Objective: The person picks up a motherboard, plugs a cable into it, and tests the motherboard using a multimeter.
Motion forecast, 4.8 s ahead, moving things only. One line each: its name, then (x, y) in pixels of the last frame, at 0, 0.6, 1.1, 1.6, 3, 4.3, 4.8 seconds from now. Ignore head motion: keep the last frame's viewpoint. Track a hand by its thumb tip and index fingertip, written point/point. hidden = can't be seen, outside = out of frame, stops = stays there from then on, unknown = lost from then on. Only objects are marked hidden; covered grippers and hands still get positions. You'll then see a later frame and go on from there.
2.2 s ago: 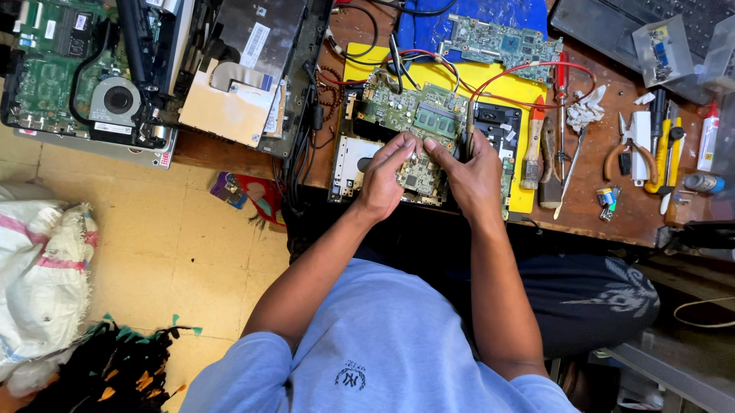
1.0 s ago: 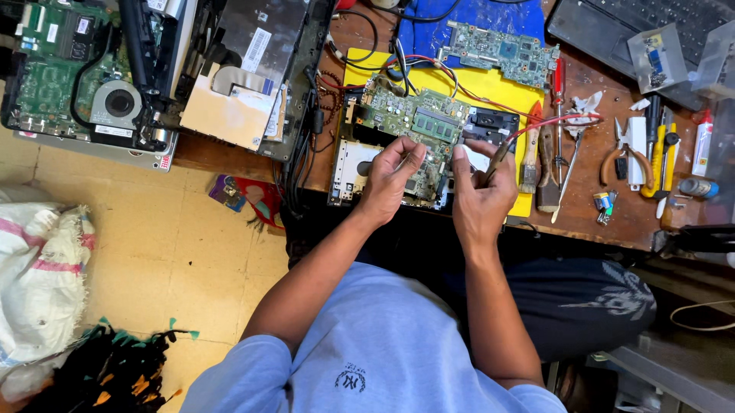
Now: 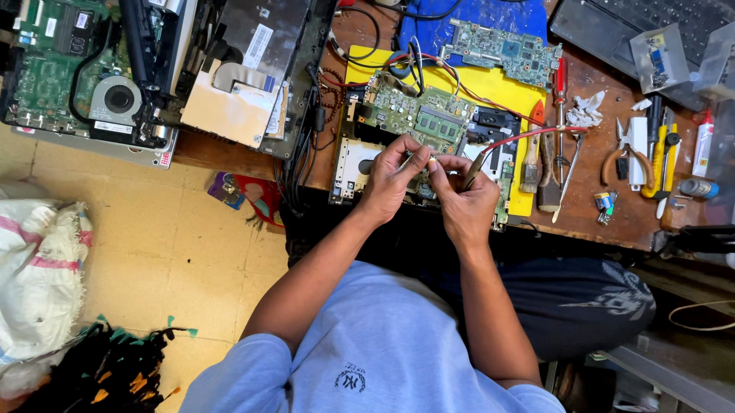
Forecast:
multimeter probe with red lead: (475, 166) (474, 168) (475, 168) (488, 168) (532, 174) (526, 177) (526, 177)
right hand: (431, 165)/(435, 161) (432, 165)/(436, 162) (432, 164)/(436, 161) (450, 153)/(447, 151) (506, 154)/(487, 153) (501, 156)/(481, 155) (500, 157)/(481, 156)

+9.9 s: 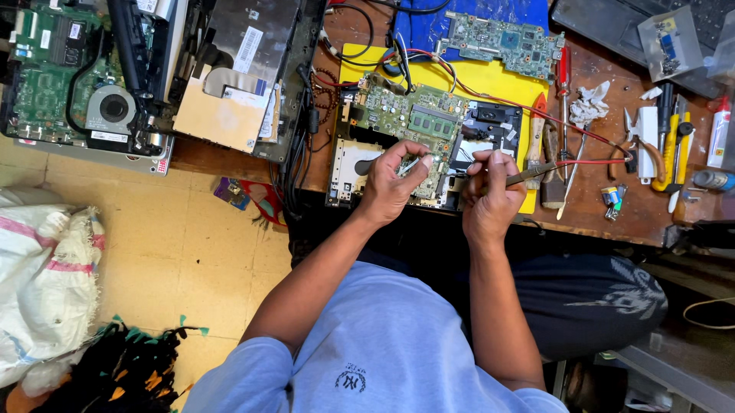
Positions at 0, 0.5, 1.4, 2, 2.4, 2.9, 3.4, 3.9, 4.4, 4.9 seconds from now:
multimeter probe with red lead: (526, 174) (526, 174) (524, 173) (489, 172) (488, 172) (488, 173) (488, 173) (511, 167) (473, 106) (484, 79)
multimeter probe with black lead: (401, 57) (401, 57) (401, 57) (401, 57) (401, 57) (401, 57) (401, 57) (401, 57) (401, 57) (423, 66)
right hand: (497, 153)/(478, 154) (497, 152)/(478, 153) (494, 152)/(475, 154) (442, 164)/(447, 152) (442, 165)/(447, 153) (441, 168)/(446, 159) (441, 167)/(446, 160) (469, 151)/(468, 139) (411, 108)/(429, 83) (427, 60)/(430, 50)

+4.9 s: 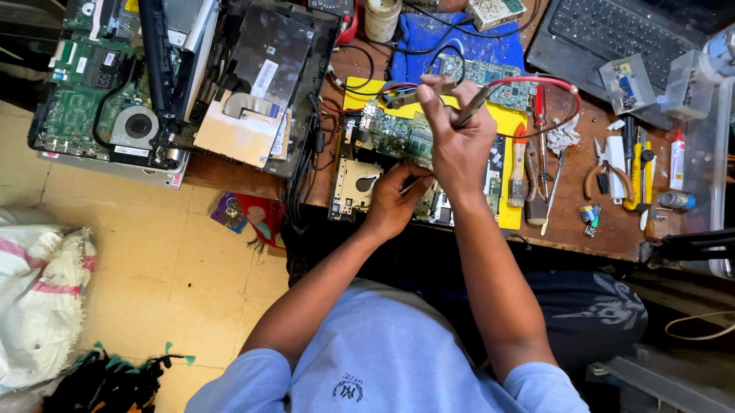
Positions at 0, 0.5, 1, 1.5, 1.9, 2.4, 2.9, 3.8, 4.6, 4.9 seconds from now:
multimeter probe with red lead: (472, 106) (624, 100) (539, 117) (514, 114) stops
multimeter probe with black lead: (423, 92) (570, 116) (529, 118) (505, 113) stops
black power cable with barrel plug: hidden hidden hidden hidden hidden hidden (510, 239) (540, 222) (579, 125) (566, 156)
right hand: (424, 90)/(426, 82) (600, 72)/(571, 73) (527, 134)/(534, 121) (529, 136)/(535, 119) (508, 232)/(508, 214) (503, 242)/(501, 224) (502, 245)/(501, 228) (528, 227)/(541, 210) (599, 91)/(636, 82) (466, 153)/(466, 136)

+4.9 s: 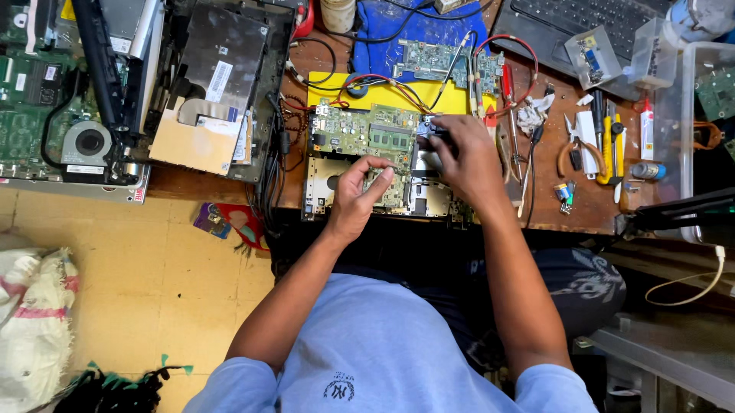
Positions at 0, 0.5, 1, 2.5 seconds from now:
small dark brown adapter: (442, 130) (448, 112) (442, 135) (432, 137)
left hand: (390, 170)/(394, 166) (383, 170)/(389, 168) (389, 159)/(400, 150) (311, 157)/(295, 131)
right hand: (434, 140)/(432, 122) (457, 128)/(467, 122) (448, 149)/(440, 152) (401, 169)/(411, 158)

